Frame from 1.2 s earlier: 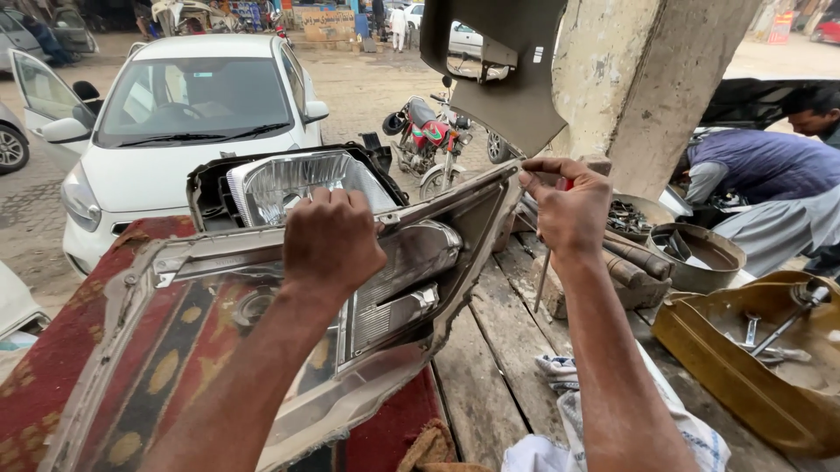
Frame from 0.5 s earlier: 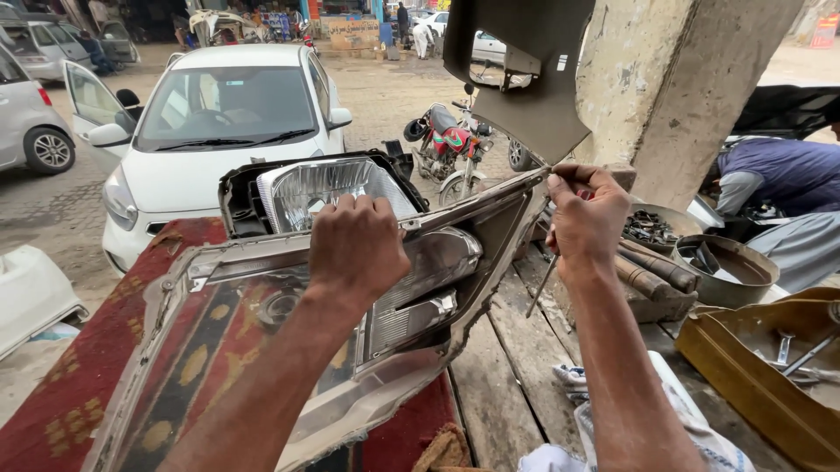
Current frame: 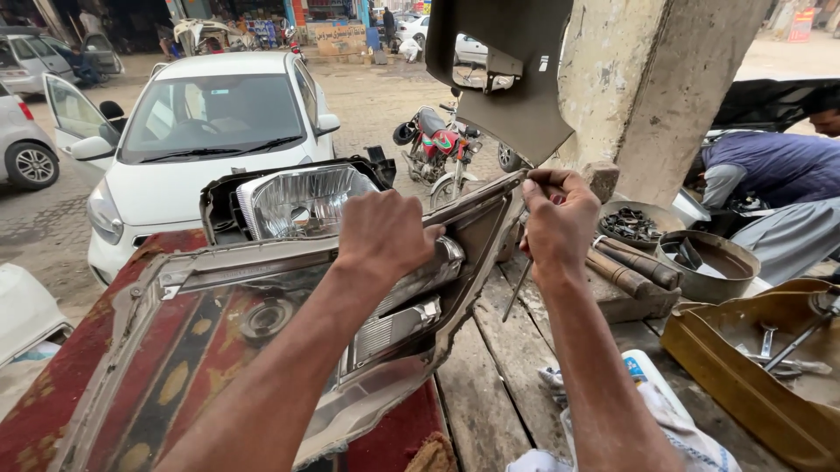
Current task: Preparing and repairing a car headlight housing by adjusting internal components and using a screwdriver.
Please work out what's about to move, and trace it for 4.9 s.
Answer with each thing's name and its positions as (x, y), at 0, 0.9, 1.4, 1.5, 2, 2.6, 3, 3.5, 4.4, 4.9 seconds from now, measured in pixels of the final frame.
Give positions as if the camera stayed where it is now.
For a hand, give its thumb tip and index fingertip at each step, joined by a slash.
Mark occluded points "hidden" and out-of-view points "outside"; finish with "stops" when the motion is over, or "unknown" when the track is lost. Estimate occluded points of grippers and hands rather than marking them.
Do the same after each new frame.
red-handled screwdriver: (530, 264) (525, 260) (521, 263) (520, 263) (517, 263) (505, 259) (506, 261) (514, 263) stops
left hand: (438, 239)/(398, 236) (477, 193)/(439, 210) (493, 197)/(441, 220) (497, 192)/(440, 222) (482, 198)/(438, 223) (481, 202)/(435, 213) (494, 199)/(434, 212) stops
right hand: (536, 183)/(535, 176) (531, 178)/(532, 170) (526, 175)/(527, 169) (524, 176)/(526, 170) (524, 178)/(525, 171) (502, 180)/(508, 175) (504, 181)/(514, 177) stops

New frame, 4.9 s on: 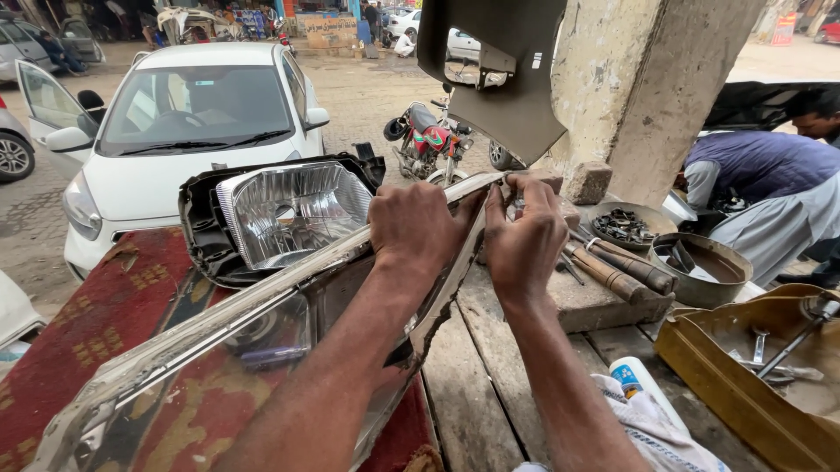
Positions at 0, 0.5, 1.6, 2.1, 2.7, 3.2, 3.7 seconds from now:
red-handled screwdriver: (513, 269) (514, 269) (527, 242) (526, 212) (513, 215) (526, 227) (518, 216)
left hand: (483, 205)/(421, 214) (482, 205)/(420, 214) (420, 211)/(405, 209) (421, 212)/(402, 205) (427, 209)/(398, 198) (430, 211)/(409, 204) (429, 210)/(413, 207)
right hand: (501, 189)/(503, 182) (505, 187)/(504, 182) (531, 256)/(535, 248) (526, 217)/(533, 203) (515, 219)/(515, 218) (512, 236)/(531, 248) (507, 223)/(534, 241)

